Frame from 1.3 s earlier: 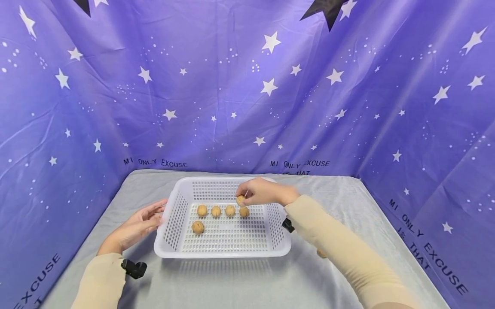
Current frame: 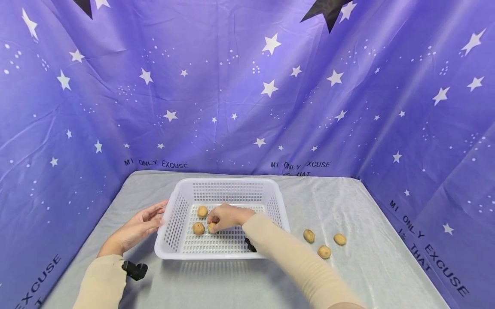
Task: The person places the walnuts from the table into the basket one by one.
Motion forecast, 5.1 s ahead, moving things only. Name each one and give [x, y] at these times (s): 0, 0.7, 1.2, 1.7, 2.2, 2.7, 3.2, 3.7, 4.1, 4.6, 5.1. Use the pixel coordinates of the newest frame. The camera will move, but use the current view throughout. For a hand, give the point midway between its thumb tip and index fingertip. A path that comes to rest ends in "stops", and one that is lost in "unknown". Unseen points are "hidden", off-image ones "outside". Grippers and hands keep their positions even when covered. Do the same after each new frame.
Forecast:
light brown walnut: [309, 235] [309, 235] [309, 235] [309, 235] [309, 235] [309, 235] [309, 235] [309, 235] [310, 228] [305, 210] [290, 201]
right hand: [212, 230] [214, 226] [221, 214] [238, 208] [271, 203] [300, 212] [308, 229] [311, 238] [311, 229] [306, 211] [291, 203]

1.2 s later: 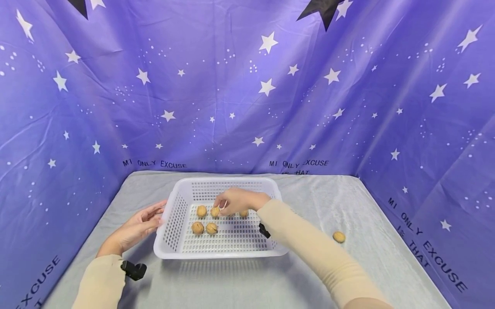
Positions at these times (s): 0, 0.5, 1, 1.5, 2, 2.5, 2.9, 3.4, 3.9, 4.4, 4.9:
light brown walnut: [308, 234] [308, 234] [308, 234] [308, 234] [308, 234] [308, 234] [309, 226] [303, 208] [288, 199] [261, 199] [240, 210]
right hand: [220, 213] [237, 208] [269, 202] [299, 210] [307, 227] [309, 236] [310, 228] [305, 210] [289, 201] [262, 201] [241, 212]

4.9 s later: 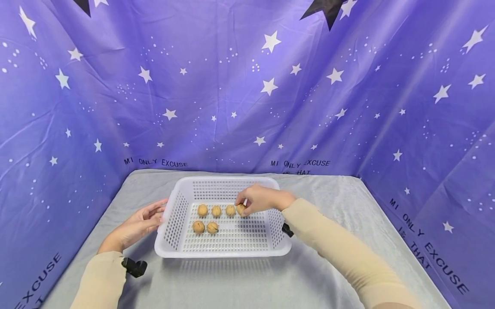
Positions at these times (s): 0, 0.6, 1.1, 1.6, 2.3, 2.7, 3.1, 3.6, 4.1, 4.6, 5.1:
light brown walnut: [241, 209] [230, 223] [229, 225] stops
light brown walnut: [340, 238] [340, 238] [340, 238] [340, 238] [340, 238] [340, 238] [340, 238] [340, 238] [340, 237] [327, 219] [296, 200]
right hand: [242, 212] [231, 226] [231, 229] [233, 222] [255, 209] [284, 206] [307, 211] [335, 229] [345, 240] [330, 221] [298, 202]

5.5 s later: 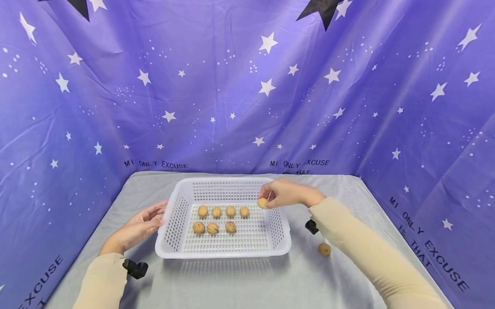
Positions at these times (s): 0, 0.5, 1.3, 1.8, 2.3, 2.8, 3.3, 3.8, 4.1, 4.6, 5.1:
light brown walnut: [263, 203] [245, 213] [242, 225] stops
light brown walnut: [324, 249] [324, 249] [324, 249] [324, 249] [324, 249] [324, 249] [324, 249] [320, 238] [310, 220] [280, 207] [237, 219]
right hand: [266, 206] [248, 216] [246, 229] [247, 214] [277, 204] [309, 222] [324, 250] [321, 242] [311, 223] [280, 211] [238, 222]

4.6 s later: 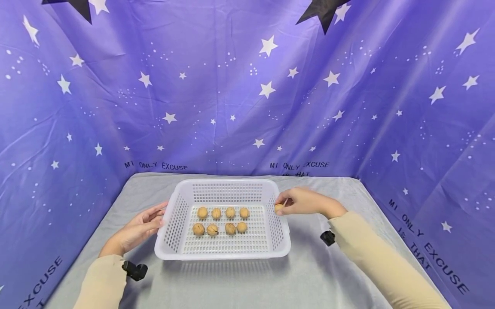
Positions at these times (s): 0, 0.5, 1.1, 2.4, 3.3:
light brown walnut: [280, 209] [236, 220] [214, 240] [210, 245] [210, 245]
right hand: [280, 213] [237, 224] [214, 245] [225, 228] [298, 211]

